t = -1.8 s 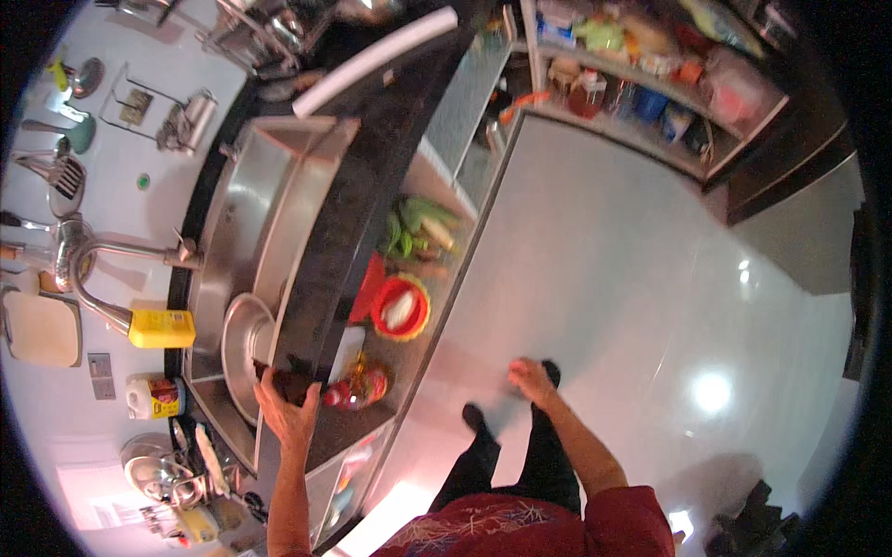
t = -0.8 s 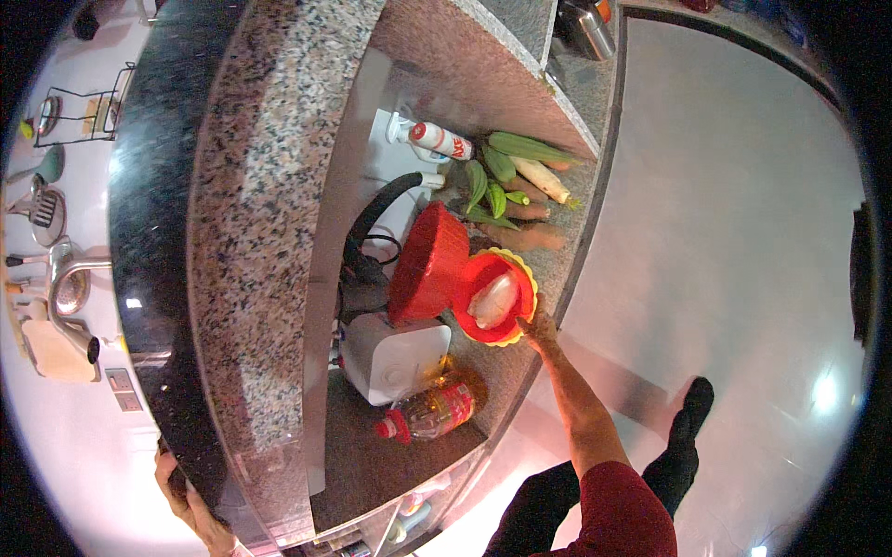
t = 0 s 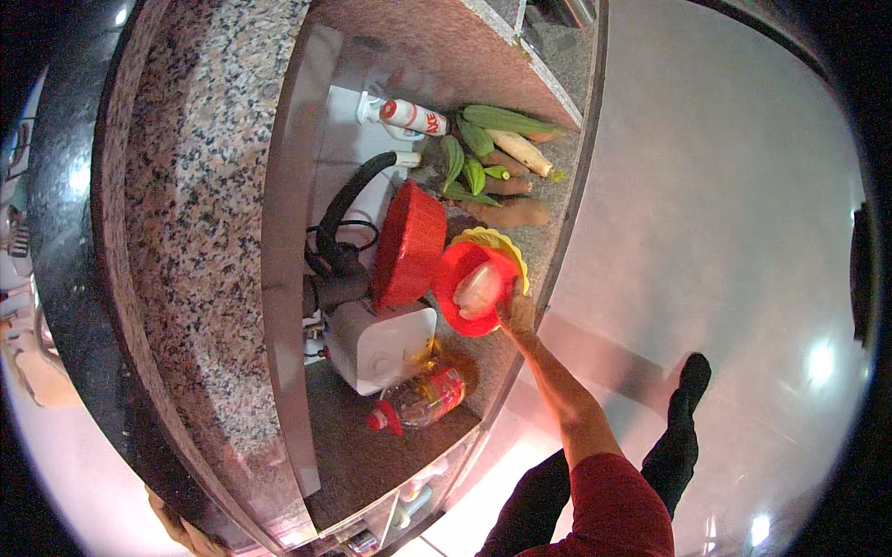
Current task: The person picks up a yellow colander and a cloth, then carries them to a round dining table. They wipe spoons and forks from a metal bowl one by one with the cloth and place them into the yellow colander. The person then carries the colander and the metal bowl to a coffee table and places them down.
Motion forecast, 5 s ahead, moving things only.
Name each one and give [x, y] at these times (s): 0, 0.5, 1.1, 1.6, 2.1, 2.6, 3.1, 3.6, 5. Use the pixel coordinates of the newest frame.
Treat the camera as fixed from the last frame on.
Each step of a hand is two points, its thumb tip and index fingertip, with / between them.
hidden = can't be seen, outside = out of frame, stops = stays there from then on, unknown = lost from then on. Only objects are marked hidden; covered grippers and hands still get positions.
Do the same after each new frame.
yellow plastic colander: [491, 265] [491, 265] [491, 265] [469, 273] [490, 389] [493, 411] [536, 373] [741, 328] hidden
small red basket with cabbage: [477, 288] [494, 360] [554, 336] [606, 282] [558, 285] [510, 284] [492, 302] [492, 302] hidden
dark brown rag: [171, 506] [174, 513] [501, 450] [520, 320] [500, 450] [498, 477] [539, 471] [694, 520] hidden
left hand: [187, 520]/[161, 482] [181, 517]/[157, 484] [503, 428]/[500, 428] [501, 295]/[514, 305] [490, 432]/[507, 438] [490, 449]/[505, 451] [532, 444]/[550, 436] [714, 477]/[726, 449] unknown
right hand: [501, 302]/[518, 278] [526, 368]/[540, 347] [592, 352]/[605, 333] [642, 303]/[653, 284] [592, 303]/[604, 283] [535, 298]/[550, 279] [581, 360]/[562, 361] [716, 518]/[734, 481] unknown

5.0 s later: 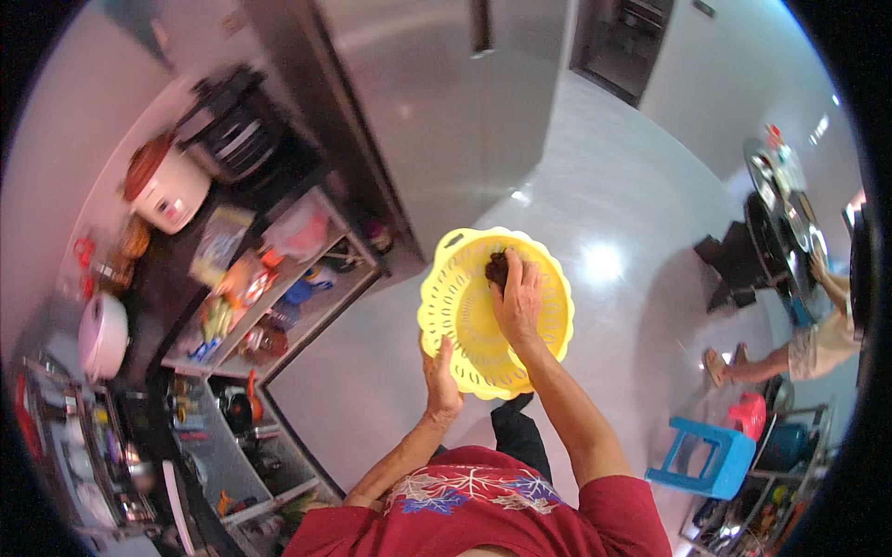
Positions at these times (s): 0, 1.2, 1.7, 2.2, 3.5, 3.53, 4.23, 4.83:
yellow plastic colander: [495, 315] [664, 162] [677, 116] [667, 80] [586, 11] [583, 10] outside outside
dark brown rag: [498, 270] [646, 132] [657, 142] [653, 96] [598, 37] [594, 35] [525, 7] outside
left hand: [448, 339]/[442, 321] [627, 154]/[629, 157] [653, 122]/[645, 118] [647, 86]/[640, 85] [579, 19]/[571, 18] [576, 17]/[568, 17] [519, 2]/[513, 6] outside
right hand: [498, 285]/[505, 257] [645, 140]/[647, 129] [659, 146]/[657, 134] [657, 103]/[655, 94] [603, 39]/[598, 36] [599, 38]/[594, 35] [531, 8]/[522, 2] outside

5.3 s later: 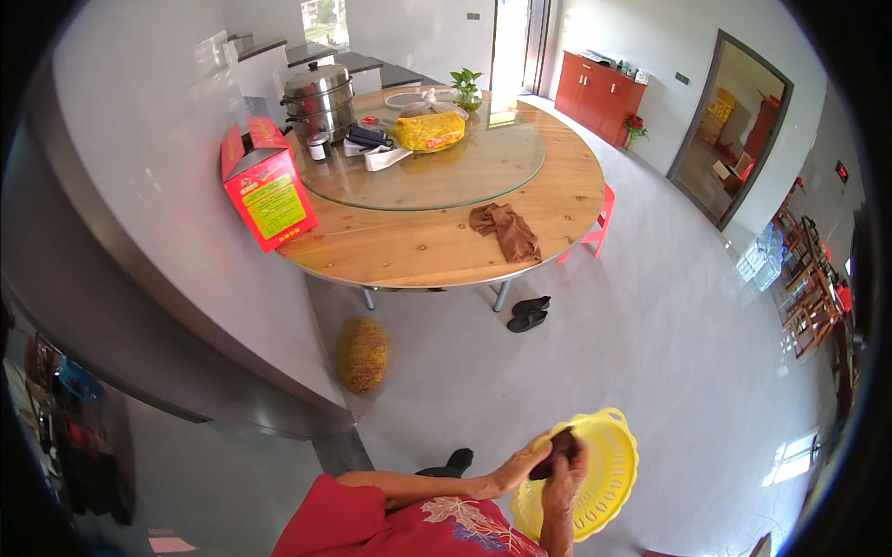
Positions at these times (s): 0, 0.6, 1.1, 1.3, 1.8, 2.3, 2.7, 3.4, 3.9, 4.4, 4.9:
yellow plastic colander: [577, 476] [658, 349] [679, 290] [686, 271] [707, 273] [748, 266] [767, 283] [799, 308] [809, 314] [822, 330] [831, 341]
dark brown rag: [555, 451] [634, 378] [659, 272] [676, 249] [711, 289] [741, 252] [767, 274] [803, 313] [805, 304] [821, 318] [834, 343]
left hand: [549, 444]/[557, 430] [640, 332]/[634, 325] [657, 280]/[648, 278] [669, 261]/[659, 257] [694, 257]/[687, 259] [734, 241]/[735, 252] [760, 266]/[758, 270] [795, 291]/[793, 296] [806, 299]/[803, 302] [821, 317]/[818, 322] [830, 328]/[827, 332]
right hand: [555, 459]/[566, 440] [634, 382]/[631, 365] [660, 282]/[664, 264] [680, 258]/[680, 246] [713, 290]/[718, 288] [740, 253]/[740, 245] [766, 279]/[770, 272] [801, 313]/[804, 313] [806, 306]/[807, 305] [820, 319]/[822, 318] [833, 346]/[835, 343]

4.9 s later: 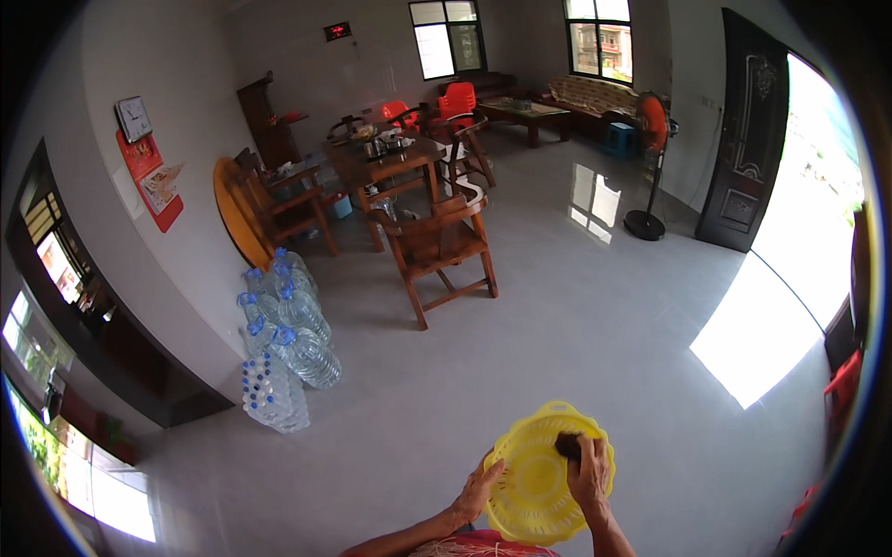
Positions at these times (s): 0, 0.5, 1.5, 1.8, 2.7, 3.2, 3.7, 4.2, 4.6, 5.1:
yellow plastic colander: [549, 473] [595, 319] [591, 194] [579, 173] [513, 133] [484, 127] [455, 131] [427, 141] [419, 147] [435, 158]
dark brown rag: [569, 447] [572, 352] [593, 226] [572, 172] [519, 144] [489, 138] [455, 129] [441, 139] [425, 145] [423, 142]
left hand: [501, 463]/[502, 450] [565, 311]/[561, 304] [580, 191]/[574, 191] [566, 169]/[563, 173] [506, 134]/[500, 137] [477, 128]/[472, 130] [453, 131]/[450, 135] [429, 140]/[425, 144] [432, 143]/[428, 148] [450, 150]/[449, 158]
right hand: [573, 464]/[573, 443] [575, 357]/[569, 342] [596, 227]/[591, 223] [572, 172]/[570, 169] [522, 144]/[516, 142] [493, 141]/[488, 138] [458, 131]/[451, 131] [444, 139]/[439, 140] [427, 145]/[422, 145] [412, 144]/[406, 141]

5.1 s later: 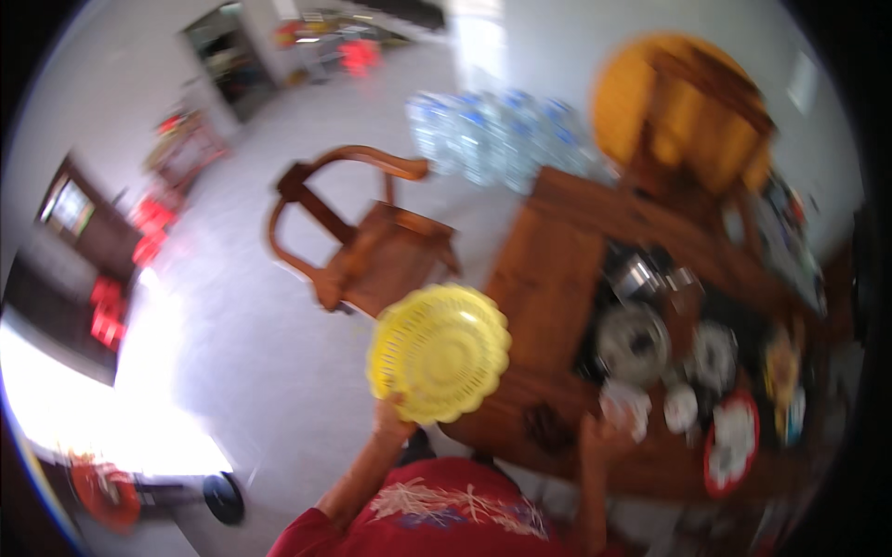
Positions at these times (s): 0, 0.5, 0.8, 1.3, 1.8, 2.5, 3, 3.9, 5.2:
yellow plastic colander: [439, 354] [403, 331] [357, 331] [260, 357] [212, 347] [172, 262] [180, 207] [184, 176] [177, 152]
white cloth: [624, 409] [598, 408] [357, 356] [257, 346] [208, 338] [183, 275] [189, 195] hidden [183, 147]
left hand: [402, 392]/[402, 372] [384, 381]/[390, 368] [349, 384]/[360, 372] [261, 398]/[270, 387] [220, 377]/[222, 370] [184, 290]/[181, 287] [182, 231]/[182, 230] [182, 195]/[184, 193] [174, 166]/[173, 166]
right hand: [592, 417]/[609, 401] [592, 411]/[607, 396] [359, 385]/[367, 360] [224, 335]/[228, 323] [200, 327]/[199, 326] [179, 260]/[180, 265] [183, 191]/[189, 185] [184, 166]/[186, 170] [184, 139]/[183, 142]

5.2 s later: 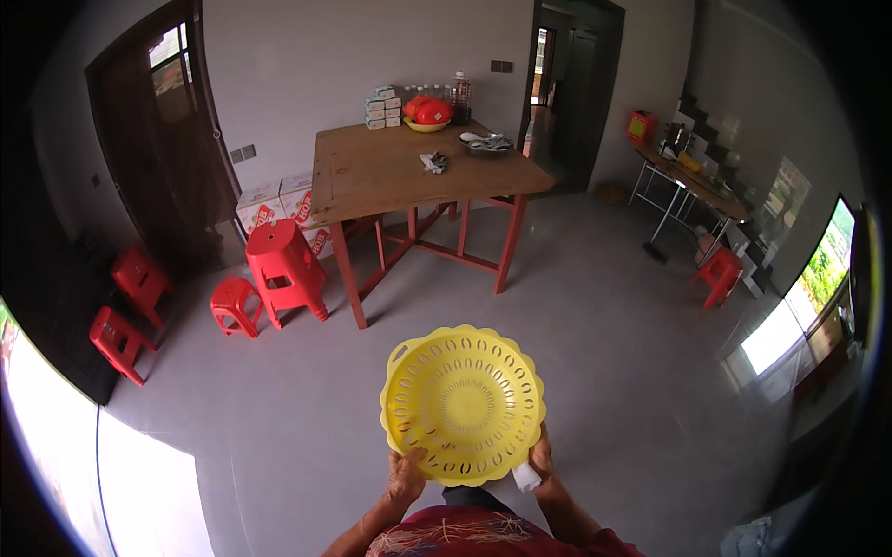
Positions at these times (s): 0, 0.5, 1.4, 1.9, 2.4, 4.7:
yellow plastic colander: [463, 405] [441, 291] [401, 189] [388, 189] [409, 167] [568, 179]
white cloth: [527, 476] [478, 353] [499, 216] [494, 182] [486, 178] [595, 269]
metal bowl of spoons and forks: [486, 143] [486, 143] [486, 143] [483, 146] [480, 147] [623, 225]
left hand: [424, 458]/[416, 442] [426, 338]/[420, 333] [392, 208]/[385, 204] [401, 211]/[388, 208] [424, 194]/[416, 185] [553, 185]/[553, 184]
right hand: [540, 417]/[520, 405] [472, 331]/[461, 329] [506, 205]/[504, 208] [494, 170]/[492, 175] [485, 169]/[482, 170] [608, 259]/[609, 267]

